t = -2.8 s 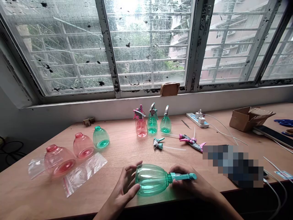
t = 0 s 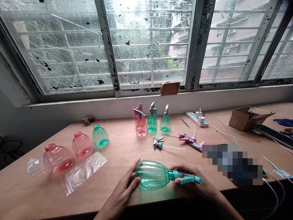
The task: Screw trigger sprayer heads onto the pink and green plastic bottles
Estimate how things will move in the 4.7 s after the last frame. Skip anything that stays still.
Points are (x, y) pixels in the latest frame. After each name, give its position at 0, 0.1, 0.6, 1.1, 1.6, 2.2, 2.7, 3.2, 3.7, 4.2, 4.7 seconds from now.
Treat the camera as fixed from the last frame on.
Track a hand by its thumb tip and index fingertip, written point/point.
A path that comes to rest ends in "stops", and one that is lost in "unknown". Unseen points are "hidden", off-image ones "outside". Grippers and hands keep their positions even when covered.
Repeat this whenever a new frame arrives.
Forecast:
green plastic bottle: (152, 175) (153, 175) (152, 175) (154, 176) (152, 176) (152, 178) (152, 178) (152, 178) (154, 181) stops
teal and grey trigger sprayer head: (188, 177) (188, 176) (186, 172) (187, 171) (186, 172) (187, 173) (187, 177) (186, 174) (188, 171) (188, 172) (188, 174)
left hand: (138, 176)/(139, 160) (139, 178)/(140, 160) (141, 185)/(141, 162) (142, 190)/(141, 163) (139, 180)/(141, 161) (136, 175)/(139, 162) (138, 180)/(140, 164) (142, 192)/(141, 162) (143, 195)/(144, 166) (143, 201)/(142, 163) (140, 186)/(141, 161)
right hand: (174, 181)/(168, 172) (174, 181)/(168, 172) (175, 178)/(170, 173) (174, 177)/(170, 174) (174, 179)/(170, 177) (175, 179)/(170, 175) (173, 185)/(172, 176) (174, 181)/(174, 180) (175, 176)/(173, 176) stops

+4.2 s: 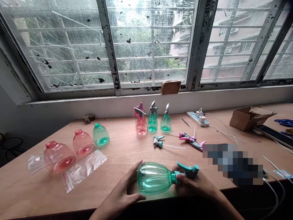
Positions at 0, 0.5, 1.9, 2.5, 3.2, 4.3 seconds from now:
left hand: (143, 198)/(142, 161) (140, 184)/(141, 159) (145, 190)/(141, 160) (143, 195)/(142, 163) stops

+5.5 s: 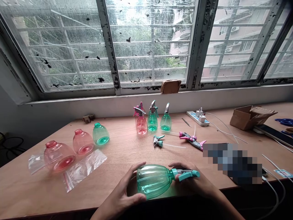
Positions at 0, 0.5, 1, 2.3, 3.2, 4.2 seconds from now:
green plastic bottle: (154, 181) (155, 182) (152, 174) hidden (131, 126) (131, 126)
teal and grey trigger sprayer head: (186, 174) (187, 173) (179, 162) hidden (129, 113) (129, 113)
green plastic bottle: (101, 134) (101, 134) (101, 134) (101, 134) (123, 150) (142, 171)
teal and grey trigger sprayer head: (157, 142) (157, 142) (157, 142) (157, 142) (157, 142) (171, 133)
right hand: (174, 176)/(169, 169) (174, 179)/(171, 181) (174, 167)/(169, 156) (173, 172)/(168, 172) (176, 159)/(172, 153) (178, 156)/(176, 157)

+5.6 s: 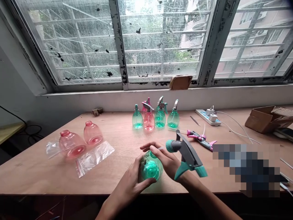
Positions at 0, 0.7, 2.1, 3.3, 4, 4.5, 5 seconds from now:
green plastic bottle: (152, 167) (158, 173) (158, 174) (158, 174) (156, 163) (160, 166) (160, 165)
teal and grey trigger sprayer head: (187, 154) (172, 135) (162, 134) (159, 143) (179, 151) (180, 156) (187, 155)
left hand: (154, 179)/(149, 155) (156, 187)/(154, 159) (157, 189)/(156, 159) (158, 190)/(156, 158) (153, 174)/(147, 153) (154, 178)/(149, 154) (153, 173)/(149, 154)
right hand: (151, 146)/(143, 149) (151, 151)/(148, 138) (147, 154)/(146, 143) (156, 157)/(147, 158) (174, 152)/(170, 156) (185, 154)/(180, 150) (184, 160)/(183, 149)

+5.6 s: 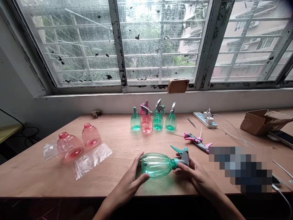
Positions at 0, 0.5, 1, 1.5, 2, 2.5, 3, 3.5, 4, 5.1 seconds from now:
left hand: (150, 175)/(145, 152) (150, 177)/(143, 152) (149, 176)/(145, 153) (147, 171)/(143, 152) (148, 172)/(144, 152) (146, 169)/(143, 153) (150, 177)/(145, 153) (152, 181)/(145, 152) (152, 182)/(144, 152) (150, 178)/(144, 153)

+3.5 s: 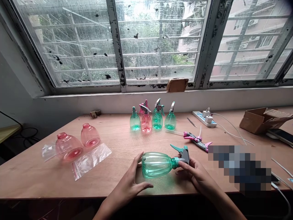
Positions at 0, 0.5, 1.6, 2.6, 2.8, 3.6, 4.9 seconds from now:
left hand: (151, 181)/(144, 152) (151, 181)/(144, 152) (149, 178)/(144, 153) (150, 178)/(144, 153) (151, 183)/(144, 153) (151, 186)/(147, 154) (151, 191)/(149, 156)

